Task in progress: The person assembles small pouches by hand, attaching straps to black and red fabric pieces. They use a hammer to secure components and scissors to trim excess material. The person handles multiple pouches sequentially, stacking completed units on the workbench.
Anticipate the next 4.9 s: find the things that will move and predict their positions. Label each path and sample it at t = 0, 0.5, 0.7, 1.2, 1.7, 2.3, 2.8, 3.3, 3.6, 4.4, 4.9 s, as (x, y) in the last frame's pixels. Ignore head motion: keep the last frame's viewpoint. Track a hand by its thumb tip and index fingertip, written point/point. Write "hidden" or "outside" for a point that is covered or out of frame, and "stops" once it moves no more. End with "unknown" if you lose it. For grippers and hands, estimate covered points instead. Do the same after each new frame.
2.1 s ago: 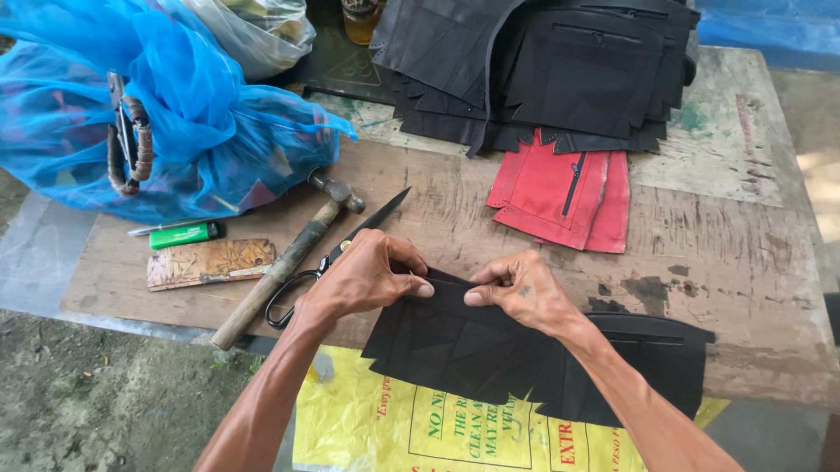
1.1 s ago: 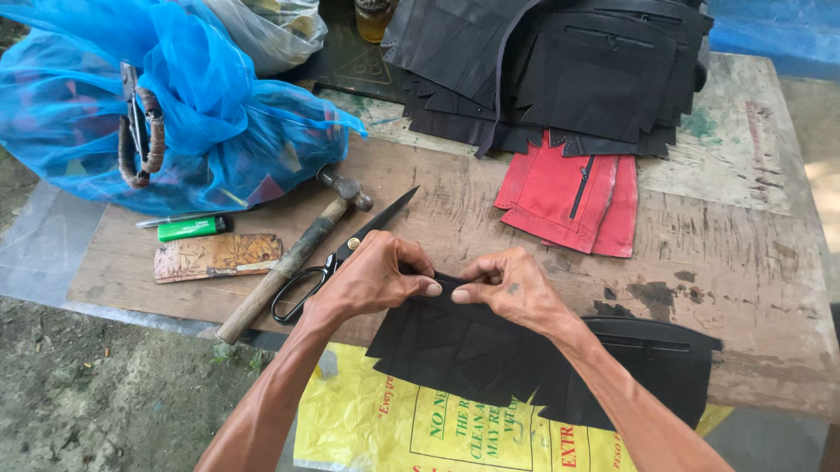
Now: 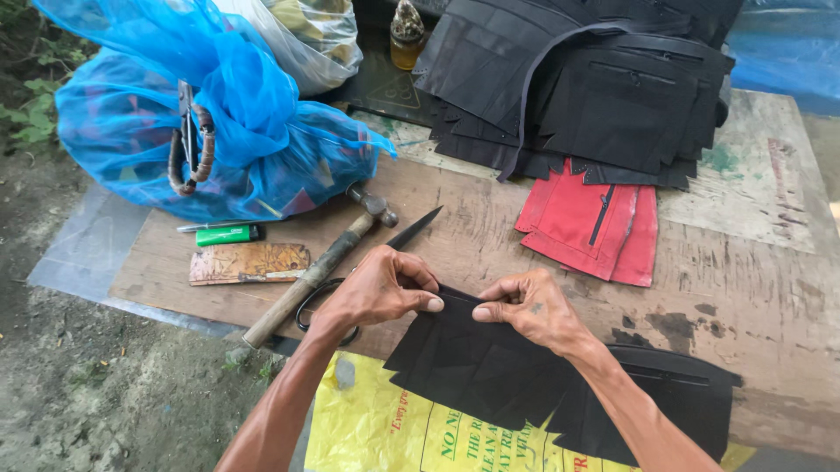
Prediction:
left hand: (436, 308)/(434, 294) (437, 304)/(436, 294) (438, 304)/(437, 296) (428, 289)/(428, 279) (428, 292)/(421, 277) (424, 293)/(419, 281) (424, 295)/(415, 287) (419, 297)/(412, 290) (423, 297)/(414, 288) (413, 302)/(414, 294) (429, 298)/(444, 278)
right hand: (477, 315)/(478, 300) (475, 314)/(476, 303) (459, 307)/(462, 295) (458, 308)/(458, 296) (458, 310)/(458, 298) (446, 306)/(447, 295) (452, 310)/(449, 295) (448, 308)/(449, 296) (444, 304)/(442, 296) (445, 304)/(438, 294) (462, 306)/(452, 298)

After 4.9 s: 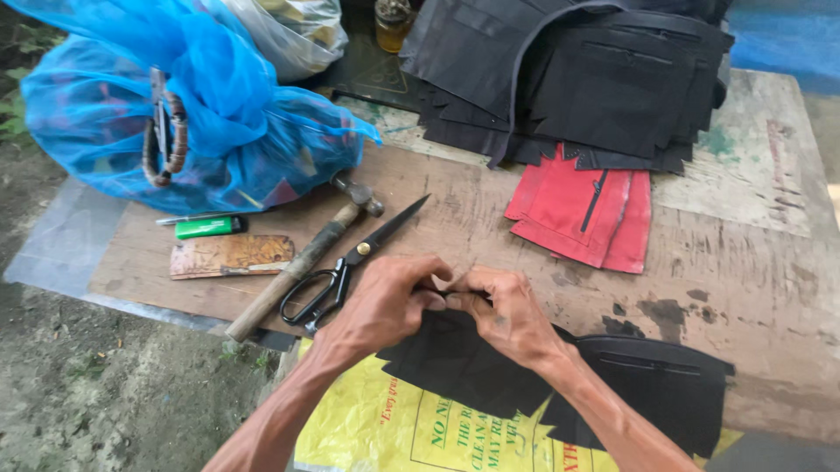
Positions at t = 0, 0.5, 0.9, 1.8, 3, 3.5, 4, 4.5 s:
joined black and red pouch panels with edge binding: (554, 375) (551, 375) (549, 384) (594, 287) (596, 302) (594, 303) (605, 303) (605, 303)
wooden-handled hammer: (306, 260) (306, 260) (306, 260) (309, 245) (435, 343) (477, 349) (536, 353) (578, 357)
left hand: (431, 291)/(446, 272) (426, 290)/(426, 275) (433, 290)/(434, 273) (335, 233)/(317, 222) (431, 345)/(436, 314) (461, 357)/(466, 328) (507, 365)/(515, 331) (543, 371)/(551, 338)
right hand: (464, 300)/(454, 292) (533, 333)/(558, 332) (572, 373)/(585, 359) (576, 337)/(576, 325) (493, 327)/(491, 298) (537, 333)/(522, 301) (614, 301)/(586, 279) (668, 299)/(651, 333)

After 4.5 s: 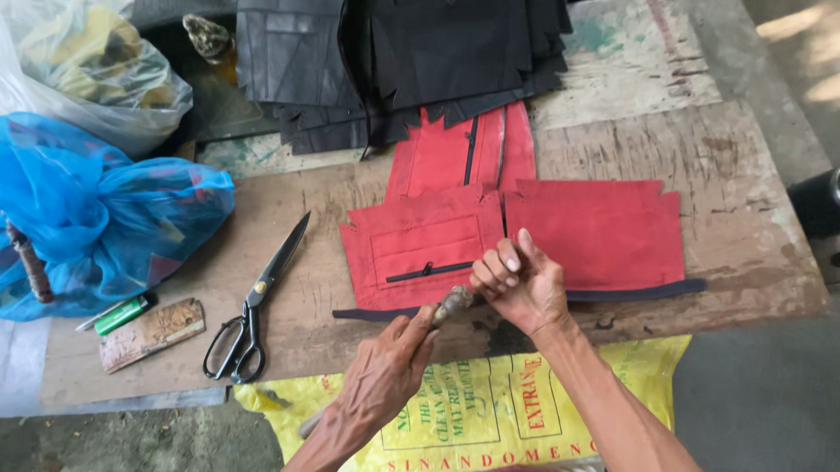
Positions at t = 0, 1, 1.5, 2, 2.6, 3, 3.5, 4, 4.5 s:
joined black and red pouch panels with edge binding: (505, 239) (500, 247) (500, 245) (496, 244) (499, 243) (495, 240) (490, 231) (495, 233) (498, 240)
wooden-handled hammer: (412, 336) (442, 323) (458, 314) (479, 287) (481, 305) (502, 308) (531, 294) (502, 297) (337, 300)
left hand: (433, 342)/(433, 307) (450, 336)/(457, 293) (473, 323)/(474, 287) (491, 299)/(493, 266) (501, 306)/(498, 296) (516, 310)/(518, 286) (536, 302)/(545, 279) (518, 308)/(509, 291) (357, 270)/(344, 270)
right hand: (527, 225)/(519, 267) (521, 290)/(515, 276) (535, 285)/(526, 254) (540, 289)/(542, 282) (568, 286)/(567, 276) (600, 279)/(586, 271) (606, 274)/(592, 270) (609, 283)/(601, 274) (603, 284)/(630, 252)

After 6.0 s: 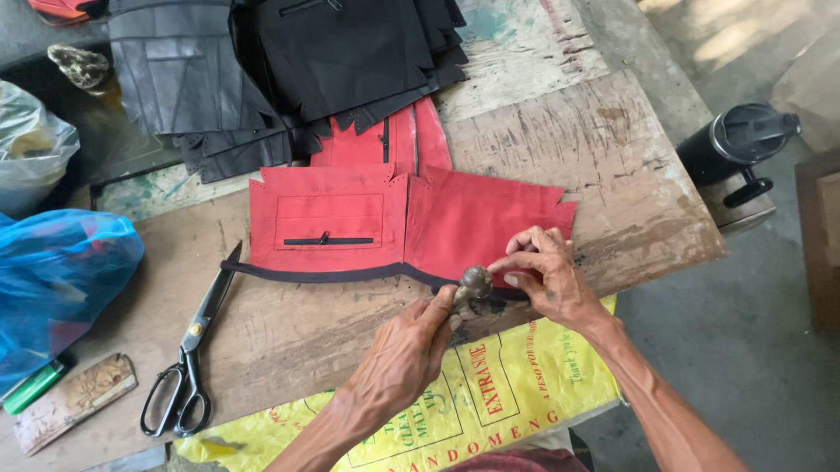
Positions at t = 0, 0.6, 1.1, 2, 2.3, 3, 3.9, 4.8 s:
wooden-handled hammer: (433, 320) (480, 314) (514, 307) (565, 303) (562, 289) (479, 357) (390, 397) outside
left hand: (449, 328)/(454, 295) (468, 324)/(475, 296) (485, 328)/(502, 285) (533, 302)/(541, 277) (498, 307)/(508, 278) (468, 316)/(482, 285) (442, 311)/(448, 286) (299, 373)/(293, 339)
right hand: (509, 284)/(494, 274) (548, 279)/(539, 254) (556, 271)/(543, 248) (556, 260)/(548, 239) (548, 275)/(544, 245) (514, 276)/(540, 243) (494, 283)/(512, 252) (499, 277)/(511, 247)

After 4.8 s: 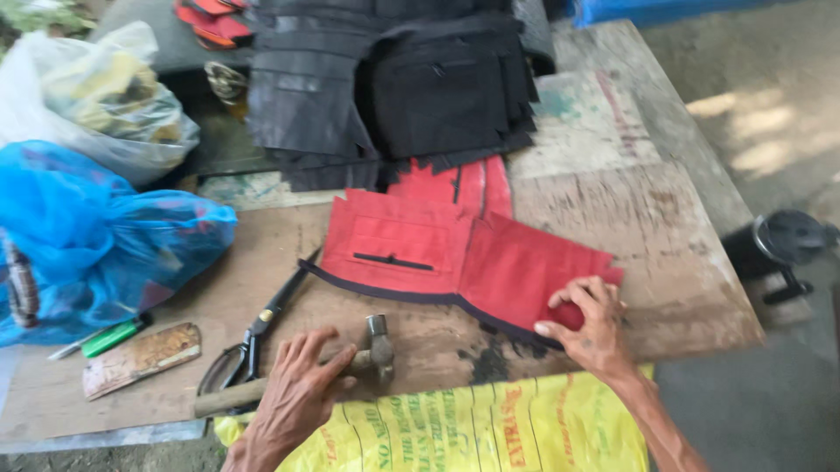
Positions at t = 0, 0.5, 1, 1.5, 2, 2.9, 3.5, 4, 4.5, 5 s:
joined black and red pouch panels with edge binding: (466, 260) (473, 273) (518, 237) (544, 285) (527, 285) (431, 7) (350, 110) stops
wooden-handled hammer: (304, 380) (261, 373) stops
dark fabric strap: (360, 85) (360, 85) (360, 85) (336, 60) (45, 119) outside (131, 192) (123, 203) (118, 294) (203, 317)
dark fabric strap: hidden hidden hidden hidden hidden hidden hidden hidden (163, 268) (240, 291)
left hand: (349, 382)/(353, 347) (330, 242)/(325, 221) (307, 205)/(318, 207) (299, 85)/(291, 68) (211, 189)/(193, 152) (146, 41)/(140, 22) (161, 285)/(142, 280) (186, 290)/(174, 290) (247, 338)/(249, 321) (317, 360)/(318, 339)
right hand: (541, 332)/(556, 306) (561, 291)/(567, 261) (676, 226)/(670, 210) (631, 243)/(631, 226) (600, 254)/(603, 227) (551, 73)/(546, 37) unknown

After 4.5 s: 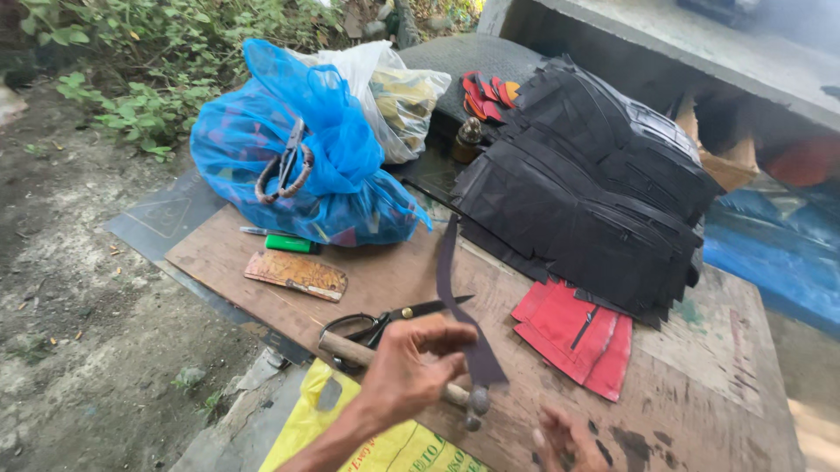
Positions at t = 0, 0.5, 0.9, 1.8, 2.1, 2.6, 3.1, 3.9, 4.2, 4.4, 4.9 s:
dark fabric strap: (446, 269) (470, 322) (470, 328) (517, 396) (582, 450) (592, 412) (604, 425) outside outside outside outside
dark fabric strap: (446, 262) (467, 313) (467, 316) (369, 337) (213, 364) (360, 150) (408, 151) (417, 165) stops
red fabric panel with zipper: (564, 328) (564, 328) (564, 328) (564, 328) (564, 328) (564, 328) (564, 328) (563, 337) (552, 352) (552, 356) (673, 314)
plain red fabric panel: (613, 362) (613, 362) (613, 362) (613, 362) (613, 362) (613, 362) (613, 362) (659, 371) (687, 391) (712, 390) (712, 390)
left hand: (464, 354)/(472, 343) (501, 412)/(498, 392) (505, 384)/(502, 358) (265, 301)/(274, 264) (259, 197)/(282, 170) (333, 162)/(353, 150) (364, 175)/(383, 163) (557, 383)/(569, 371) (521, 408)/(539, 390) (525, 399)/(539, 380) (654, 332)/(663, 318)
right hand: (535, 427)/(546, 401) (516, 385)/(535, 338) (512, 398)/(518, 373) (623, 411)/(613, 406) outside outside outside outside outside outside outside

